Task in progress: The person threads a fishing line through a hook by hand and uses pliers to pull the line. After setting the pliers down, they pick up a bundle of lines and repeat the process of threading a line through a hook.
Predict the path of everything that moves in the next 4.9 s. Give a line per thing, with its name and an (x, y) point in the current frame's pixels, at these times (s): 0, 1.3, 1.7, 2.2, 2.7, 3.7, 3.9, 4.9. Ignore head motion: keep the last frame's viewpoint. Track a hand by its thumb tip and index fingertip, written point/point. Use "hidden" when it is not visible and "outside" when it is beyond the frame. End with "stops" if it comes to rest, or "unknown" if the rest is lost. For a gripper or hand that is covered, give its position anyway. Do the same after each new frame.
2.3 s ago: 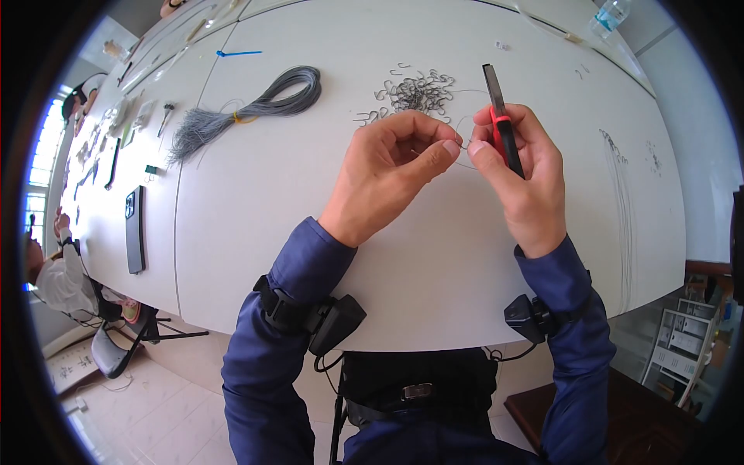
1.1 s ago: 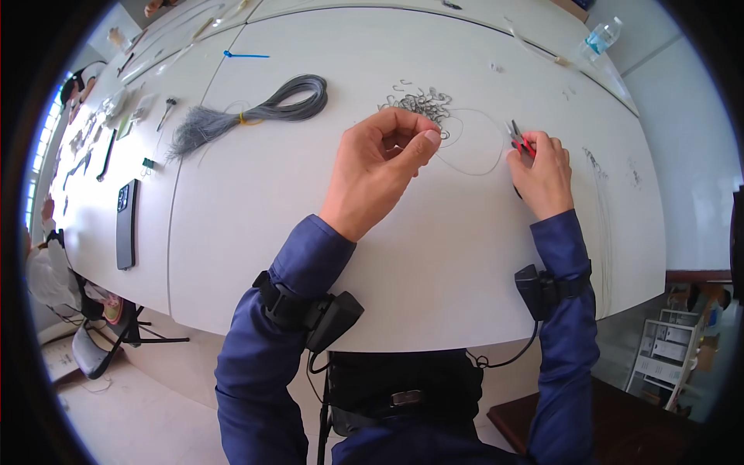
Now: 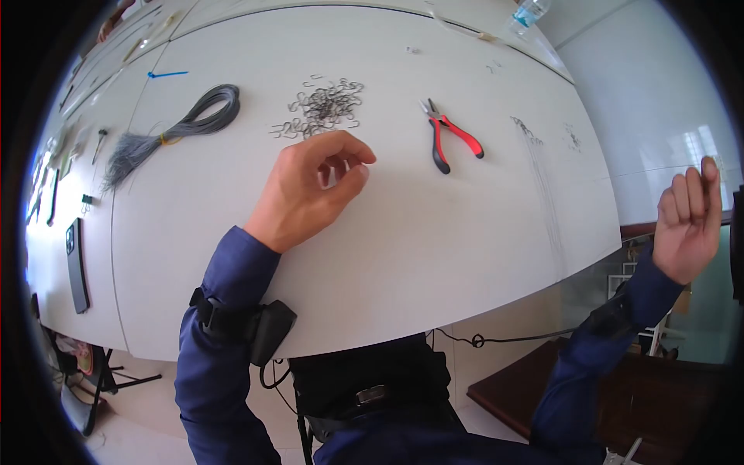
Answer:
thin fishing line with attached hook: (570, 163) (551, 201) hidden hidden hidden hidden hidden hidden
thin gray fishing line: hidden hidden hidden hidden hidden (251, 79) (251, 78) (252, 58)
thin gray fishing line: hidden hidden hidden hidden hidden (229, 87) (229, 87) (228, 71)
left hand: (358, 171)/(360, 165) (351, 164)/(354, 159) (327, 138)/(334, 132) (181, 114)/(177, 93) (196, 113)/(178, 102) (195, 117)/(179, 105) (191, 121)/(176, 105) (189, 122)/(175, 107)
right hand: (712, 184)/(707, 171) (590, 252)/(582, 260) (584, 217)/(587, 204) (266, 112)/(285, 111) (234, 97)/(247, 100) (258, 70)/(266, 83) (257, 70)/(269, 83) (267, 48)/(269, 55)

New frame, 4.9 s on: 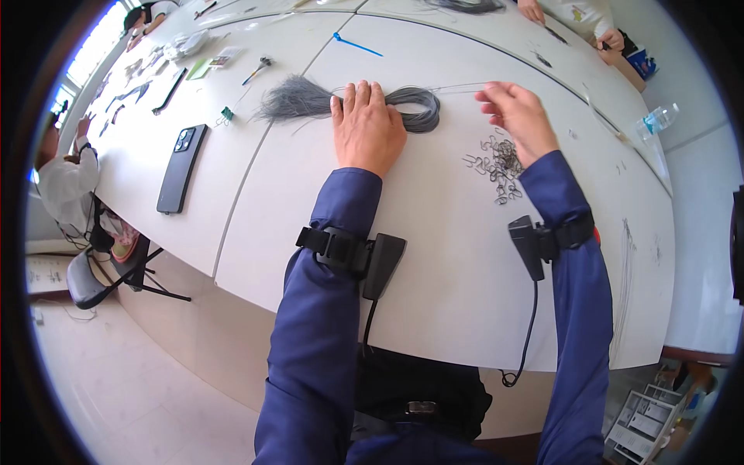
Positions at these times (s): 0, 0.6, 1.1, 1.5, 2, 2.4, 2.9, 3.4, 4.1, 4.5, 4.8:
thin gray fishing line: (467, 85) (607, 85) (553, 75) (536, 121) (513, 188) (586, 183) (541, 244) (574, 213) (558, 228) (531, 264) (568, 259)
thin gray fishing line: (463, 92) (502, 113) (555, 149) (495, 107) (493, 197) (339, 142) (271, 152) (272, 161) stops
left hand: (388, 106)/(371, 83) (388, 94)/(373, 66) (541, 108)/(538, 117) (490, 110)/(494, 120) (494, 152)/(505, 162) (254, 91)/(276, 90) (261, 160)/(254, 162) (481, 178)/(477, 188) (541, 199)/(530, 208) (534, 222)/(523, 221) (472, 151)/(475, 145)
right hand: (486, 85)/(481, 90) (634, 73)/(623, 66) (566, 85)/(547, 78) (554, 129)/(539, 133) (527, 164)/(515, 168) (629, 141)/(610, 131) (590, 182)/(581, 188) (589, 187)/(581, 189) (571, 206)/(568, 194) (543, 204)/(534, 203) (612, 192)/(600, 188)

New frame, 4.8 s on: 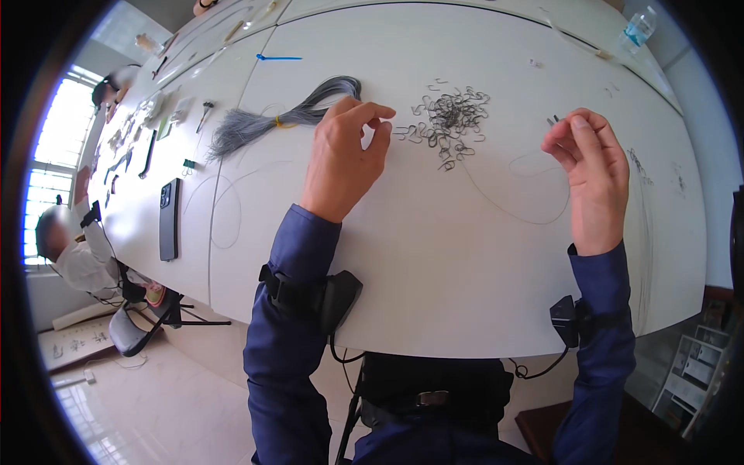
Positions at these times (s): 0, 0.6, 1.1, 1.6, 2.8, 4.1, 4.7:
thin gray fishing line: (539, 222) (526, 220) (500, 205) (498, 204) (497, 202) (498, 216) (498, 229)
small metal fishing hook: hidden (399, 133) (467, 149) (482, 167) (483, 166) (479, 175) (485, 173)
left hand: (387, 125)/(391, 117) (394, 128)/(389, 126) (463, 147)/(459, 147) (476, 172)/(472, 164) (473, 158)/(476, 162) (478, 183)/(469, 180) (483, 176)/(474, 177)
right hand: (580, 118)/(563, 117) (550, 130)/(542, 133) (500, 161)/(489, 168) (494, 164)/(483, 172) (491, 167)/(482, 171) (489, 180)/(493, 168) (493, 167)/(490, 168)

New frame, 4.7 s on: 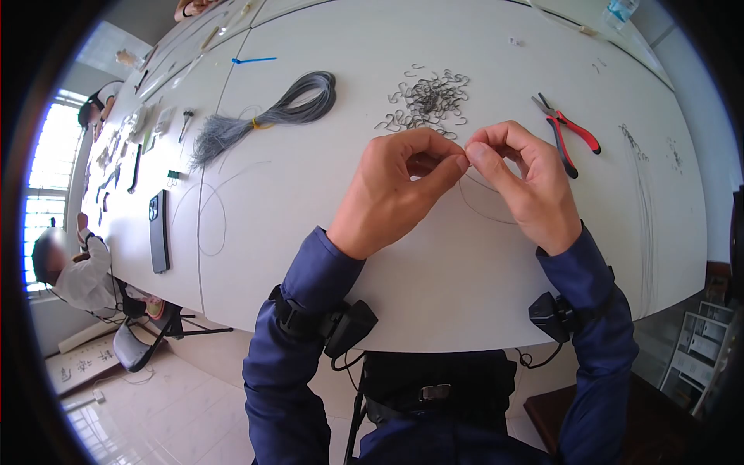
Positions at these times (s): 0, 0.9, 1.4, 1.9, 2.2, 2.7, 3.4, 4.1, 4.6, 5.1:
thin gray fishing line: (485, 215) (469, 177) (442, 180) (456, 187) (445, 188) (470, 230) (477, 229) (481, 227) (485, 223) (477, 225)
small metal fishing hook: (466, 156) (416, 119) (409, 122) (415, 121) (418, 125) (451, 169) (453, 170) (462, 172) (452, 163) (448, 166)
left hand: (464, 160)/(456, 162) (402, 118)/(412, 127) (388, 116)/(393, 128) (402, 120)/(409, 129) (407, 126)/(412, 130) (440, 179)/(437, 171) (445, 177)/(442, 173) (454, 177)/(448, 167) (446, 169)/(440, 159) (446, 171)/(435, 161)
right hand: (474, 149)/(471, 150) (483, 155)/(488, 145) (463, 162)/(474, 155) (465, 148)/(480, 147) (452, 153)/(470, 153) (486, 174)/(492, 178) (481, 166)/(470, 167) (477, 135)/(464, 142) (497, 117)/(492, 131) (458, 164)/(462, 165)

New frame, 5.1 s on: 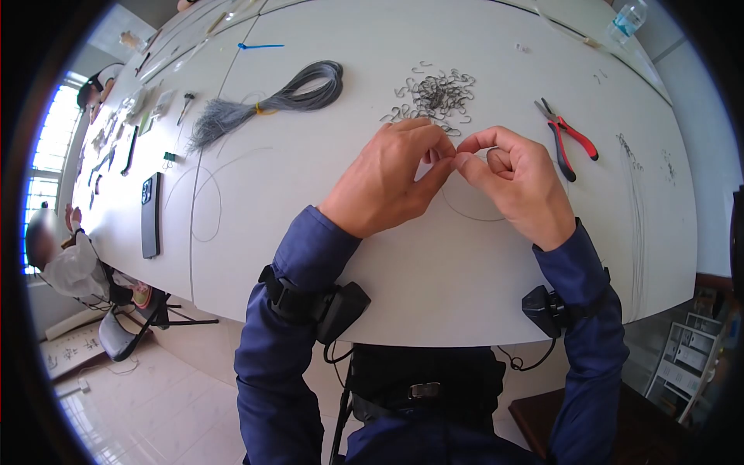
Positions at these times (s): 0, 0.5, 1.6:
small metal fishing hook: (453, 160) (460, 156) (461, 144)
left hand: (452, 165)/(441, 155) (445, 148)/(445, 140) (456, 148)/(446, 143)
right hand: (465, 159)/(467, 161) (471, 147)/(470, 157) (482, 138)/(482, 147)

